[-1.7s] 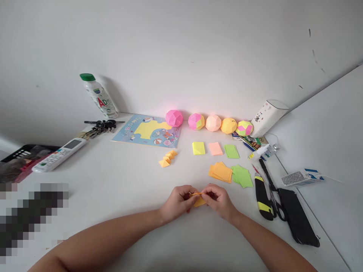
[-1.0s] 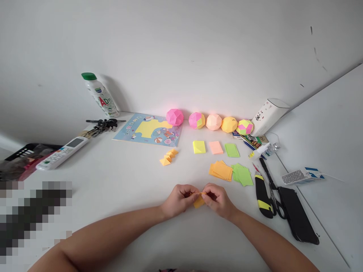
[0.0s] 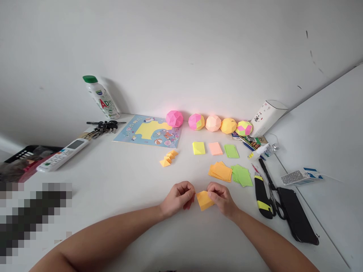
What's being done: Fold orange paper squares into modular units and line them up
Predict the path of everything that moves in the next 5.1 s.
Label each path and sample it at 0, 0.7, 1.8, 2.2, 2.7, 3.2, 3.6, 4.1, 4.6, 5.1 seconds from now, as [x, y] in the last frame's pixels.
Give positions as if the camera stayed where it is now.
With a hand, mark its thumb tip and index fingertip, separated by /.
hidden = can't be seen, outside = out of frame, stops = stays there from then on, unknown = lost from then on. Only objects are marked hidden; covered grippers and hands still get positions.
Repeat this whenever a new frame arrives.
orange paper square: [205, 200] [205, 198] [201, 193] [201, 193] [199, 194] [200, 193] [200, 192] [199, 190] [200, 189] [199, 194]
left hand: [197, 190]/[194, 195] [198, 191]/[198, 190] [199, 193]/[200, 187] [197, 194]/[199, 194] [198, 195]/[204, 192] [197, 194]/[202, 189] [197, 197]/[203, 187] [198, 195]/[203, 186] [197, 193]/[200, 189] [198, 196]/[204, 188]
right hand: [208, 193]/[213, 199] [209, 193]/[213, 198] [202, 193]/[202, 193] [203, 192]/[204, 195] [204, 192]/[208, 197] [203, 194]/[203, 195] [204, 194]/[206, 197] [205, 192]/[206, 196] [205, 191]/[209, 192] [203, 194]/[209, 198]

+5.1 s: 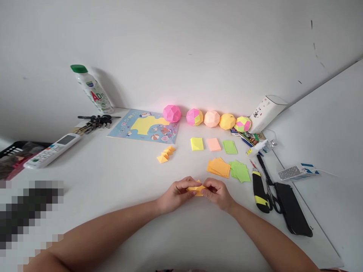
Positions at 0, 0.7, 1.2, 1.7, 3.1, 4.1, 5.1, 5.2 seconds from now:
left hand: [196, 192]/[203, 184] [196, 190]/[202, 185] [197, 192]/[203, 189] [197, 192]/[202, 191] [198, 190]/[199, 189] [197, 187]/[192, 189] [192, 180]/[186, 186] [190, 176]/[187, 184]
right hand: [202, 190]/[207, 194] [202, 190]/[202, 193] [202, 190]/[203, 186] [202, 191]/[203, 191] [201, 191]/[197, 187] stops

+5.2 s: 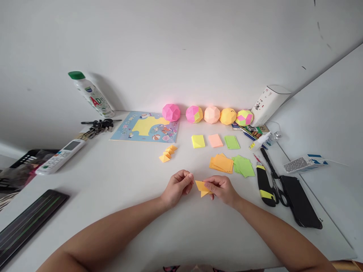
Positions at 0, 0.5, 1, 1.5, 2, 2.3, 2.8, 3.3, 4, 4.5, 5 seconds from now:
left hand: [192, 173]/[190, 182] [198, 183]/[193, 187] [201, 185]/[197, 188] [199, 185]/[192, 189] [191, 172]/[188, 182] [202, 184]/[197, 188] [203, 186]/[198, 190] [201, 186]/[197, 189] [199, 182]/[195, 185] [200, 183]/[197, 179] [197, 182]/[194, 181]
right hand: [206, 184]/[203, 185] [205, 185]/[202, 186] [205, 186]/[202, 187] [205, 186]/[202, 188] [206, 185]/[203, 187] [204, 188]/[201, 188] [204, 188]/[204, 192] [205, 188]/[205, 191] [207, 184]/[210, 186] [209, 181]/[207, 182] [205, 190]/[200, 178]

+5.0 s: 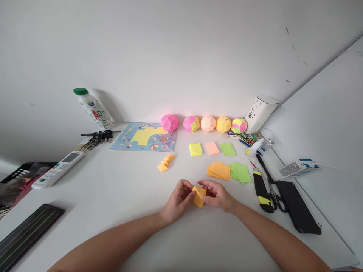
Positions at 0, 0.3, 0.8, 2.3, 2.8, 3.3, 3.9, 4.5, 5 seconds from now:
left hand: [194, 190]/[192, 190] [195, 196]/[201, 191] [196, 197]/[201, 186] [196, 195]/[201, 195] [196, 195]/[200, 198] [197, 195]/[198, 200] [196, 194]/[196, 201] [198, 196]/[198, 197] [197, 195]/[194, 198]
right hand: [202, 198]/[198, 185] [201, 198]/[204, 198] [203, 195]/[209, 197] [203, 193]/[204, 192] [204, 193]/[205, 193] [204, 193]/[206, 194] [208, 186]/[205, 193] [202, 194]/[203, 195] [202, 195]/[200, 197]

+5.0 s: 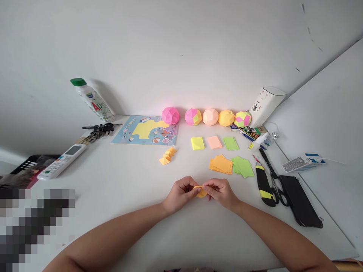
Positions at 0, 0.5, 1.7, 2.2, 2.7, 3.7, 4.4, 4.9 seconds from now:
left hand: [200, 188]/[197, 191] [199, 188]/[197, 193] [201, 193]/[198, 194] [200, 190]/[197, 192] [200, 189]/[195, 191] [196, 180]/[194, 184] [198, 185]/[200, 181] [197, 183]/[200, 181]
right hand: [204, 188]/[203, 191] [204, 188]/[203, 191] [204, 191]/[203, 195] [206, 188]/[206, 192] [208, 185]/[209, 188] [209, 179]/[206, 180] [206, 185]/[203, 179] [207, 184]/[203, 179]

